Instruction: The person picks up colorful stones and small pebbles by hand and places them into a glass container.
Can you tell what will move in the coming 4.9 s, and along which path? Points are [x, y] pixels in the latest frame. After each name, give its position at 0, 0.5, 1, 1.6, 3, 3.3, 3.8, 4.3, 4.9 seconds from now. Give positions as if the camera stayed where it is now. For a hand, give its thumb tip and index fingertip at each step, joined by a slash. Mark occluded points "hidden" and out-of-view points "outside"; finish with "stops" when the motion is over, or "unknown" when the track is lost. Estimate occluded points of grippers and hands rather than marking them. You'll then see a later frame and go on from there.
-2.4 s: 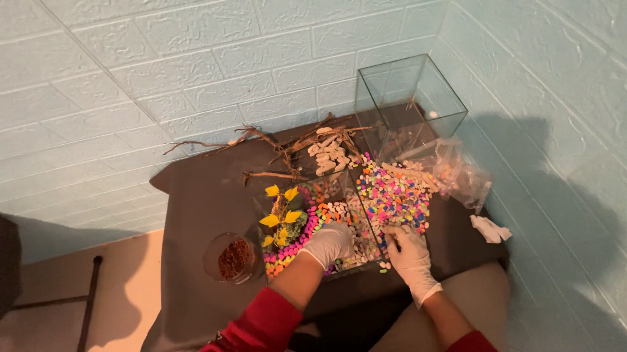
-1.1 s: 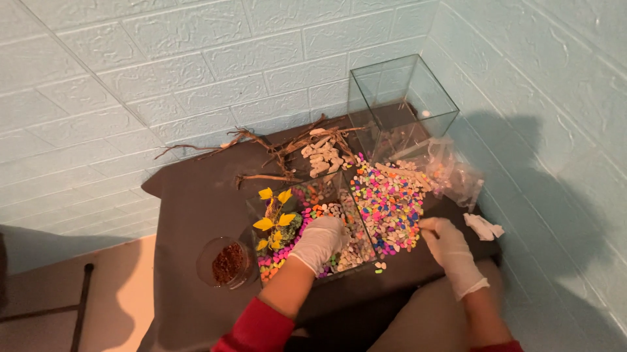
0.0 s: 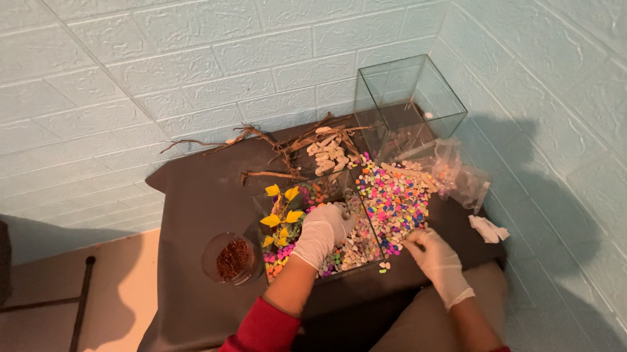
small colored pebble: [405, 242] [368, 208] hidden hidden hidden hidden hidden hidden hidden
small colored pebble: hidden hidden hidden hidden hidden hidden hidden [387, 248] [394, 217]
left hand: [359, 221]/[346, 217] [374, 216]/[370, 209] [364, 207]/[357, 207] [356, 255]/[341, 249] [357, 235]/[346, 232] [355, 229]/[341, 235] [353, 228]/[337, 235] [354, 228]/[340, 226] [395, 215]/[385, 223]
right hand: [404, 244]/[407, 240] [373, 211]/[372, 207] [380, 206]/[377, 196] [402, 232]/[408, 219] [396, 223]/[388, 207] [400, 245]/[395, 241] [392, 250]/[390, 242] [389, 247]/[390, 248] [397, 225]/[396, 220]

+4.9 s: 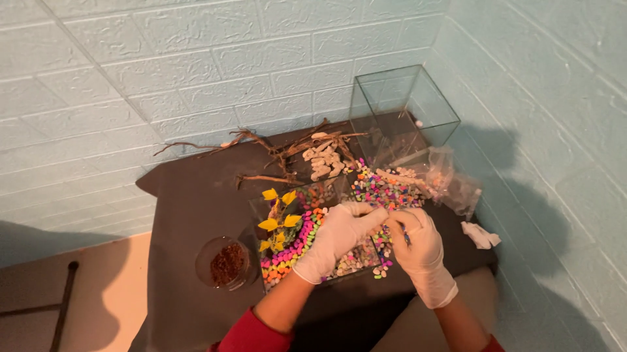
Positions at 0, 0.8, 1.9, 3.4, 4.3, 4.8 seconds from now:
small colored pebble: hidden hidden [393, 255] [370, 228] hidden hidden
left hand: [390, 212]/[380, 220] [355, 254]/[343, 246] [352, 241]/[345, 243] [379, 228]/[375, 234] [361, 269]/[354, 259] [365, 270]/[355, 266]
right hand: [391, 222]/[390, 217] [400, 239]/[401, 224] [395, 254]/[394, 250] [376, 231]/[372, 228] [443, 238]/[447, 227] [424, 240]/[423, 235]

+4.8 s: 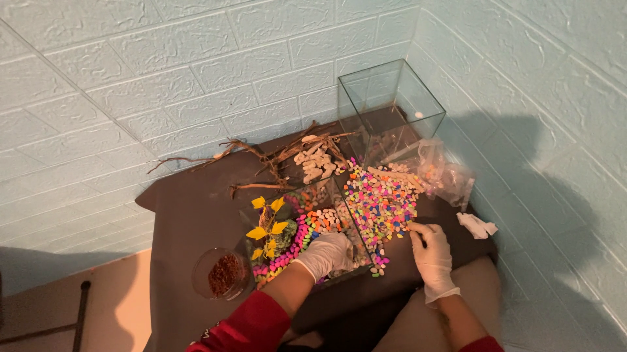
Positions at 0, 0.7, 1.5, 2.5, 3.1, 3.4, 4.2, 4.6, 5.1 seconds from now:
small colored pebble: hidden [405, 231] [354, 220] hidden hidden hidden hidden hidden hidden
left hand: [354, 265]/[345, 262] [352, 225]/[340, 226] [357, 219]/[352, 223] [345, 265]/[340, 260] [349, 263]/[344, 261] [341, 245]/[334, 250] [348, 218]/[334, 231] [352, 207]/[334, 232] [351, 209]/[330, 232]
right hand: [412, 231]/[411, 226] [406, 233]/[408, 234] [364, 225]/[357, 221] [403, 236]/[402, 229] [405, 236]/[402, 230] [417, 235]/[420, 220] [383, 262]/[383, 263] [392, 258]/[389, 261] [397, 230]/[397, 227]

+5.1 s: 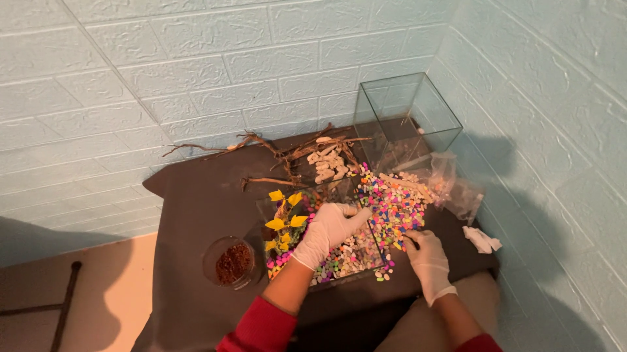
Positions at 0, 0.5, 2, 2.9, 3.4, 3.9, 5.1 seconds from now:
left hand: [370, 211]/[347, 232] [374, 215]/[372, 231] [357, 266]/[350, 262] [360, 263]/[351, 260] [363, 250]/[352, 237] [336, 207]/[343, 205] [358, 226]/[348, 228]
right hand: [405, 239]/[404, 235] [405, 234]/[404, 237] [425, 246]/[427, 235] [419, 245]/[421, 239] [415, 237]/[417, 239] [383, 241]/[379, 236] [414, 240]/[417, 239]

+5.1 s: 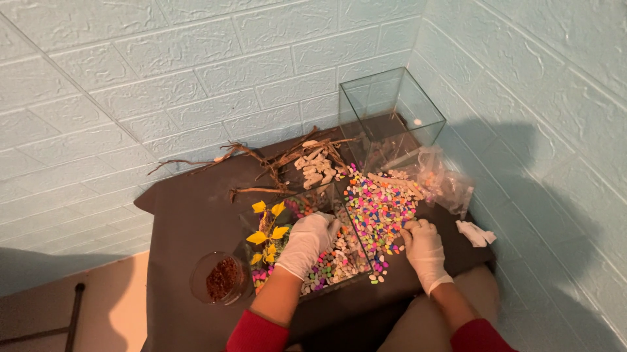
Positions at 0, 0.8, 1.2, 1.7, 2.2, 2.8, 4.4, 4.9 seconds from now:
small blue pebble: [403, 228] [351, 225] hidden hidden hidden hidden hidden hidden
left hand: [340, 222]/[332, 226] [352, 224]/[354, 229] [346, 243]/[339, 243] [351, 265]/[344, 263] [352, 252]/[343, 250] [343, 245]/[332, 250] [308, 217]/[306, 216] [317, 209]/[316, 207]
right hand: [402, 232]/[405, 230] [358, 231]/[354, 225] [404, 234]/[404, 230] [410, 240]/[411, 234] [419, 234]/[420, 223] [361, 251]/[360, 233] [403, 248]/[403, 239] [400, 244]/[402, 239]

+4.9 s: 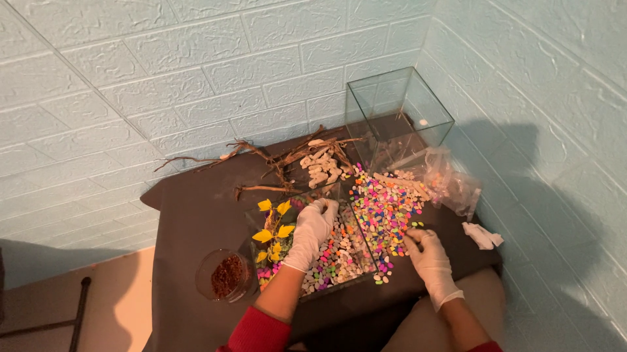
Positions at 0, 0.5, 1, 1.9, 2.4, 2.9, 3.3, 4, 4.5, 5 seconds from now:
left hand: [324, 202]/[322, 201] [319, 214]/[317, 214] [349, 207]/[347, 217] [352, 242]/[350, 240] [355, 261]/[352, 259] [355, 260]/[351, 260] [354, 236]/[348, 230] [346, 218]/[346, 222] [348, 223]/[348, 224] [354, 216]/[349, 218]
right hand: [406, 239]/[407, 234] [425, 215]/[421, 202] [415, 215]/[415, 209] [423, 234]/[429, 220] [422, 243]/[423, 232] [422, 242]/[423, 231] [382, 233]/[380, 225] [377, 229]/[379, 225] [385, 227]/[387, 227] [389, 230]/[388, 226]

